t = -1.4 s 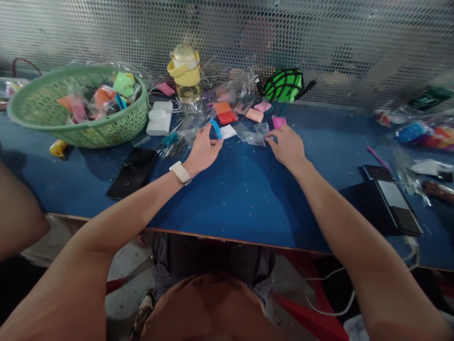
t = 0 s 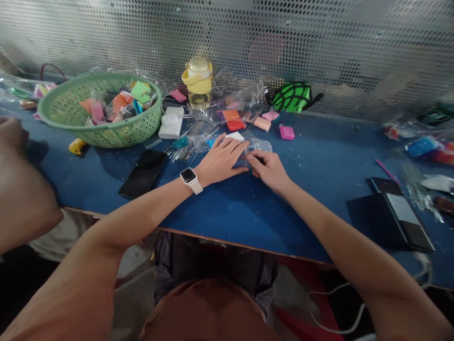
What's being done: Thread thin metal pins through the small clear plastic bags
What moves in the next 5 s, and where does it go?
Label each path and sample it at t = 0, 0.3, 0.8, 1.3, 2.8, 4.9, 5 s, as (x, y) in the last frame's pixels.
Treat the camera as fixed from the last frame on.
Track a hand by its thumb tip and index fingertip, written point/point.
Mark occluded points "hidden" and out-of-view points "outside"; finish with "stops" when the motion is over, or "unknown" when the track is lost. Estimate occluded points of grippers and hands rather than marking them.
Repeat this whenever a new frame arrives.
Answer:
small clear plastic bag: (250, 154) (248, 156) (248, 159) (251, 149) (246, 154) (259, 144) (259, 144)
left hand: (245, 168)/(248, 145) (247, 169)/(249, 151) (247, 168)/(248, 156) (245, 164)/(245, 150) (236, 162)/(243, 146) unknown
right hand: (244, 155)/(242, 162) (243, 162)/(247, 165) (244, 163)/(248, 167) (256, 156)/(257, 154) (238, 163)/(241, 157) (279, 139)/(276, 132) (278, 139)/(275, 135)

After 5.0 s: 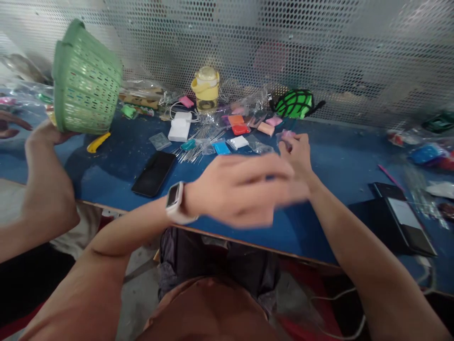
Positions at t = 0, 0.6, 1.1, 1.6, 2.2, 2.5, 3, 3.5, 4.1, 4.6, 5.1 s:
blue clay packet: (221, 148) (229, 147) (234, 147) (245, 152) (248, 159) (248, 158) (250, 139) (250, 144) stops
teal clay packet: (188, 145) (188, 145) (188, 145) (188, 145) (188, 145) (188, 145) (188, 145) (211, 151) (250, 162) (256, 136) (225, 138)
left hand: (255, 172)/(262, 169) (230, 153)/(231, 146) (236, 152)/(236, 147) (249, 158)/(247, 150) (246, 167)/(250, 152) (247, 167)/(250, 154) (208, 148)/(211, 143) (191, 139)/(193, 132) (247, 165)/(254, 153) (215, 152)/(212, 142) (212, 141)/(219, 143)
right hand: (282, 144)/(279, 140) (277, 147)/(274, 146) (272, 148)/(269, 145) (254, 158)/(255, 157) (251, 156)/(253, 163) (248, 159)/(253, 166) (256, 147)/(256, 145) (249, 160)/(247, 161) (241, 168)/(243, 154) (250, 142)/(255, 131) (228, 150)/(224, 140)

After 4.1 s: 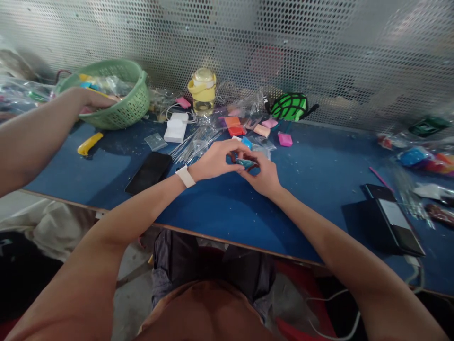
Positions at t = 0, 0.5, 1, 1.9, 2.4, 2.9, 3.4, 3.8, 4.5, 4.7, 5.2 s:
teal clay packet: (245, 163) (251, 137) (221, 139) stops
left hand: (243, 166)/(249, 155) (211, 153)/(208, 143) (208, 142)/(215, 144) (198, 145)/(198, 145) (197, 145)/(196, 145) (190, 140)/(191, 138) (152, 114)/(145, 116) (139, 105)/(133, 107) (179, 138)/(177, 135) (172, 130)/(169, 129) (177, 142)/(178, 137)
right hand: (237, 169)/(239, 155) (246, 143)/(250, 133) (224, 151)/(219, 141) (243, 191)/(241, 184) unknown

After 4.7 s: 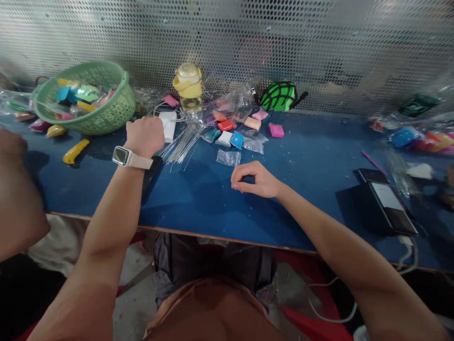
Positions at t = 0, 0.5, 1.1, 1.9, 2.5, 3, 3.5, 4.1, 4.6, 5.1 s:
thin metal pin: hidden hidden hidden hidden (215, 163) (226, 165) (235, 152) (236, 165) (237, 163) (242, 162)
left hand: (159, 130)/(157, 130) (166, 142)/(167, 137) (185, 111)/(188, 110) (218, 145)/(221, 145) (229, 153)/(226, 157) (237, 155)/(228, 153) (239, 157)/(224, 151) (238, 163)/(226, 159) (237, 152)/(229, 158) (239, 142)/(236, 161)
right hand: (230, 188)/(237, 191) (229, 190)/(236, 193) (239, 164)/(235, 161) (260, 147)/(251, 150) (249, 148)/(243, 152) (243, 158)/(241, 163) (244, 152)/(242, 154) (238, 158)/(241, 157) (239, 159)/(241, 156) (241, 157)/(240, 156)

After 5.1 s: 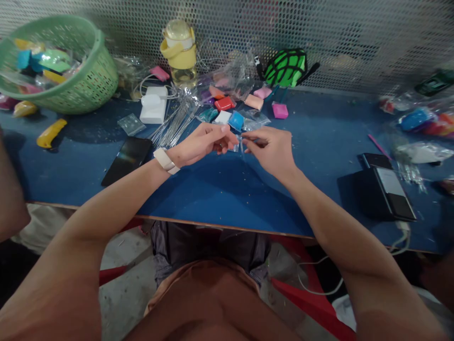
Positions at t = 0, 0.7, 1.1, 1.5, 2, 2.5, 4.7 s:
thin metal pin: (241, 145) (240, 141) (236, 142) (237, 137) (236, 137) (231, 142) (255, 110)
left hand: (238, 120)/(234, 143) (248, 148)/(240, 158) (243, 135)/(238, 146) (245, 123)/(229, 144) (232, 114)/(229, 134) (230, 113)/(223, 135) (265, 295)/(257, 288)
right hand: (240, 139)/(239, 139) (237, 139)/(234, 142) (240, 138)/(242, 141) (238, 151)/(237, 153) (240, 142)/(240, 144) (231, 151)/(234, 150) (251, 129)/(260, 130)

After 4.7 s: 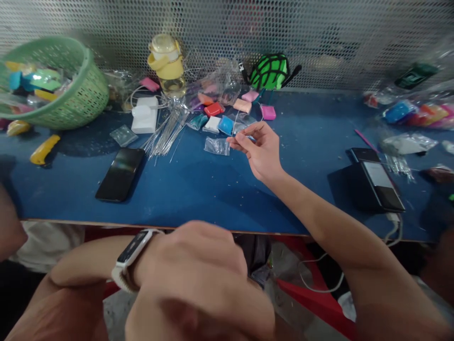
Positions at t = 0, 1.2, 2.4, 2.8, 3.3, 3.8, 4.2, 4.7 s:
thin metal pin: (239, 116) (238, 132) (250, 129) (250, 129) (251, 128) (251, 129) (243, 134) (246, 134)
left hand: (252, 296)/(245, 290) (220, 147)/(218, 150) (221, 148)/(223, 147) (220, 147)/(223, 148) (220, 147)/(224, 149) (223, 147)/(221, 153) (228, 146)/(221, 153) (224, 146)/(224, 150)
right hand: (236, 134)/(247, 134) (229, 144)/(245, 148) (228, 145)/(236, 136) (228, 148)/(237, 134) (227, 150)/(235, 130) (226, 150)/(236, 131) (225, 150)/(241, 119) (225, 144)/(236, 135)

